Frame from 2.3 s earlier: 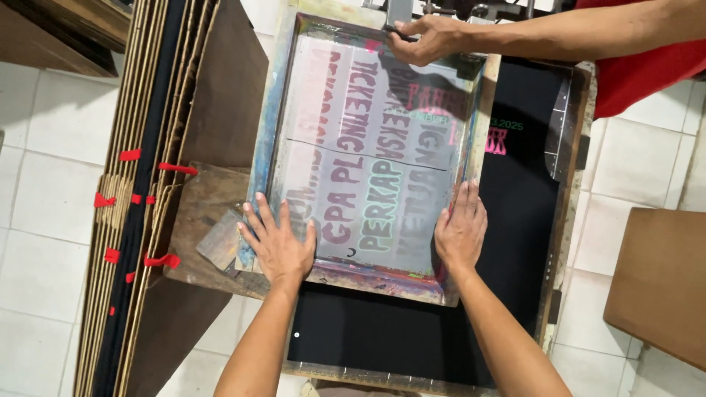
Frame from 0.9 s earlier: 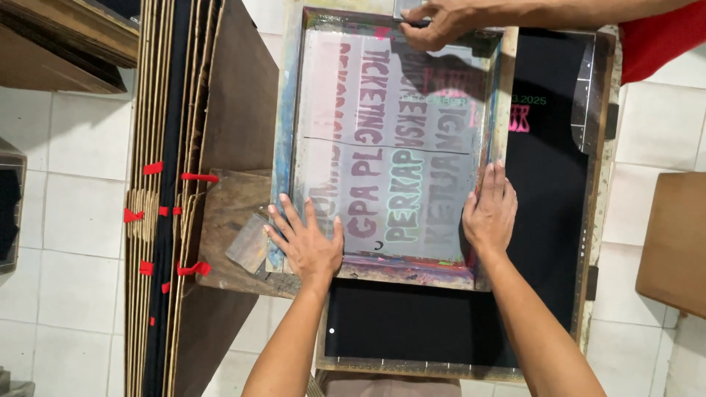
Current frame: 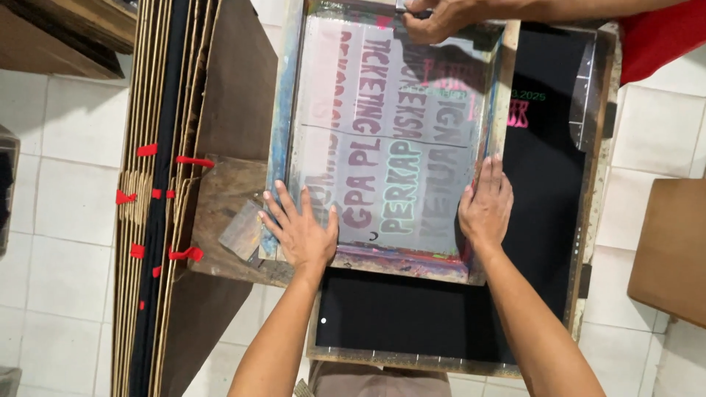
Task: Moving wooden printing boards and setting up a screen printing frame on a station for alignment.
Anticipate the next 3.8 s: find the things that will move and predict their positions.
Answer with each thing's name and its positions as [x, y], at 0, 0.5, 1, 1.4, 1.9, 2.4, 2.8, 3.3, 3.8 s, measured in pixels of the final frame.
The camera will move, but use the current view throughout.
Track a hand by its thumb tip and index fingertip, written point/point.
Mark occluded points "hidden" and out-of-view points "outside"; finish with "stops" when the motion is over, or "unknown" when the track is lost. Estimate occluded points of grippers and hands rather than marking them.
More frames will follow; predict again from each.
wooden screen printing frame: [385, 135] [385, 136] [386, 135] [386, 137] [388, 134] [387, 139] [395, 154] [390, 167] [390, 167]
left hand: [334, 208]/[304, 189] [334, 208]/[304, 190] [333, 208]/[304, 189] [333, 208]/[304, 189] [334, 209]/[304, 189] [335, 211]/[305, 191] [322, 244]/[288, 226] unknown

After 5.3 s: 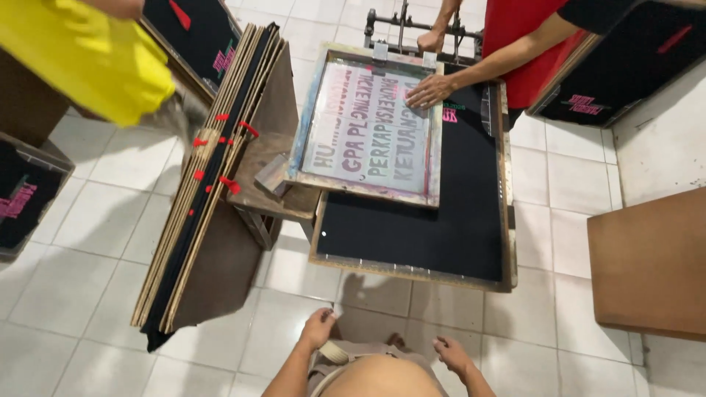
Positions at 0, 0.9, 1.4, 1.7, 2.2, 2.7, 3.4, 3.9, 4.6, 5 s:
left hand: [336, 313]/[333, 309] [330, 378]/[328, 376] [328, 359]/[317, 358] [337, 357]/[327, 355] [328, 364]/[318, 362] stops
right hand: [433, 339]/[436, 337] [456, 348]/[456, 346] [465, 358]/[466, 361] [461, 363]/[461, 362] stops

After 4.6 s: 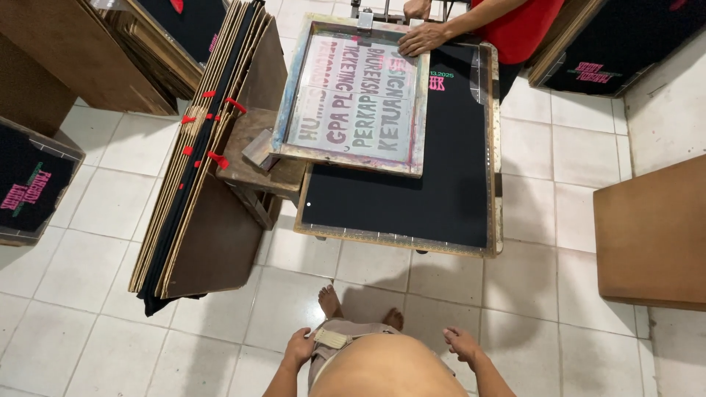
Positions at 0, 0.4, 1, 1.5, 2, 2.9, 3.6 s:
left hand: [318, 327]/[309, 328] [316, 328]/[309, 328] [316, 328]/[309, 329] [310, 327]/[309, 328] [281, 308]/[276, 308] [314, 255]/[308, 259] [279, 240]/[274, 242]
right hand: [444, 328]/[446, 330] [443, 329]/[444, 331] [444, 327]/[446, 328] [436, 316]/[437, 317] [391, 268]/[391, 278] [400, 153]/[414, 136] [394, 180]/[413, 165]

